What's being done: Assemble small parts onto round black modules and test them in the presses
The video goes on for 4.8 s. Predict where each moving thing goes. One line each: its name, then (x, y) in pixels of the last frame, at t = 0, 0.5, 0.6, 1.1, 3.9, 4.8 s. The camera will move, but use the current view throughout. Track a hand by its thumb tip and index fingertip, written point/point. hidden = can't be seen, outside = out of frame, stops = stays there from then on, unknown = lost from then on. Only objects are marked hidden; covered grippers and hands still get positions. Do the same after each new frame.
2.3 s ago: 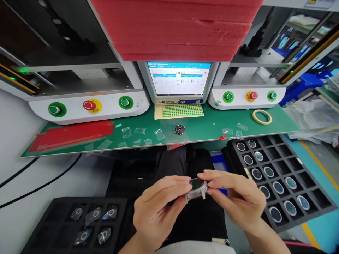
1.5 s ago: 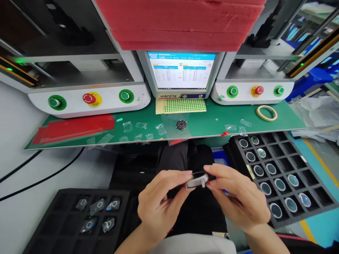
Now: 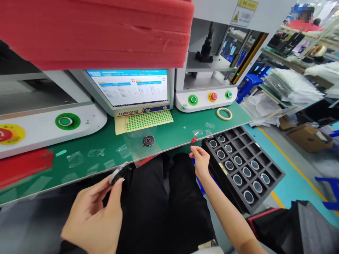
round black watch module with silver case: hidden (122, 175) (121, 176) (89, 175) hidden hidden
right hand: (191, 144)/(190, 149) (190, 138)/(190, 141) (191, 138)/(192, 142) (147, 147)/(148, 136) (171, 193)/(170, 197) (123, 210)/(126, 210)

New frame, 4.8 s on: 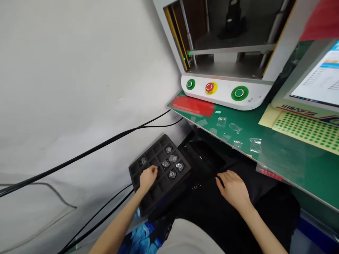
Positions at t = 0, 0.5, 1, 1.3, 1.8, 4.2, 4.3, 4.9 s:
clear protective film with blue tab: (165, 164) (165, 164) (167, 164) (165, 163) (213, 180) outside outside outside
left hand: (160, 169)/(158, 169) (163, 163)/(161, 164) (165, 163)/(162, 164) (164, 159)/(163, 160) (205, 175)/(201, 176) outside outside outside
right hand: (219, 177)/(218, 178) (219, 177)/(218, 176) (219, 176)/(218, 176) (220, 177)/(217, 177) (225, 186)/(219, 183) outside outside outside

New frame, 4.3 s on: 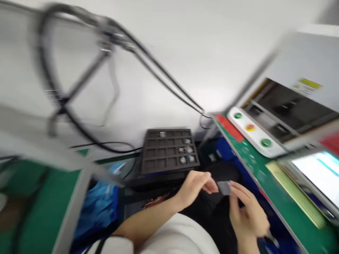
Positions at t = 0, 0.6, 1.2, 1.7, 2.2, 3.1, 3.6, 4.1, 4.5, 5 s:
clear protective film with blue tab: (224, 188) (258, 189) (263, 188) (260, 192) (253, 191) (324, 226) (299, 217) stops
left hand: (214, 174)/(219, 190) (248, 190)/(252, 190) (251, 194)/(260, 190) (248, 192)/(255, 194) (242, 192)/(242, 195) (238, 185)/(232, 185) (231, 185)/(226, 188) (218, 182)/(215, 180) (214, 186)/(218, 173) (210, 180)/(214, 168)
right hand: (231, 193)/(229, 191) (259, 203)/(264, 197) (257, 196)/(261, 191) (256, 200)/(258, 199) (256, 194)/(254, 200) (316, 228)/(308, 225) (283, 216)/(289, 215) (275, 216)/(292, 216) (271, 216)/(292, 215) (272, 218)/(292, 216)

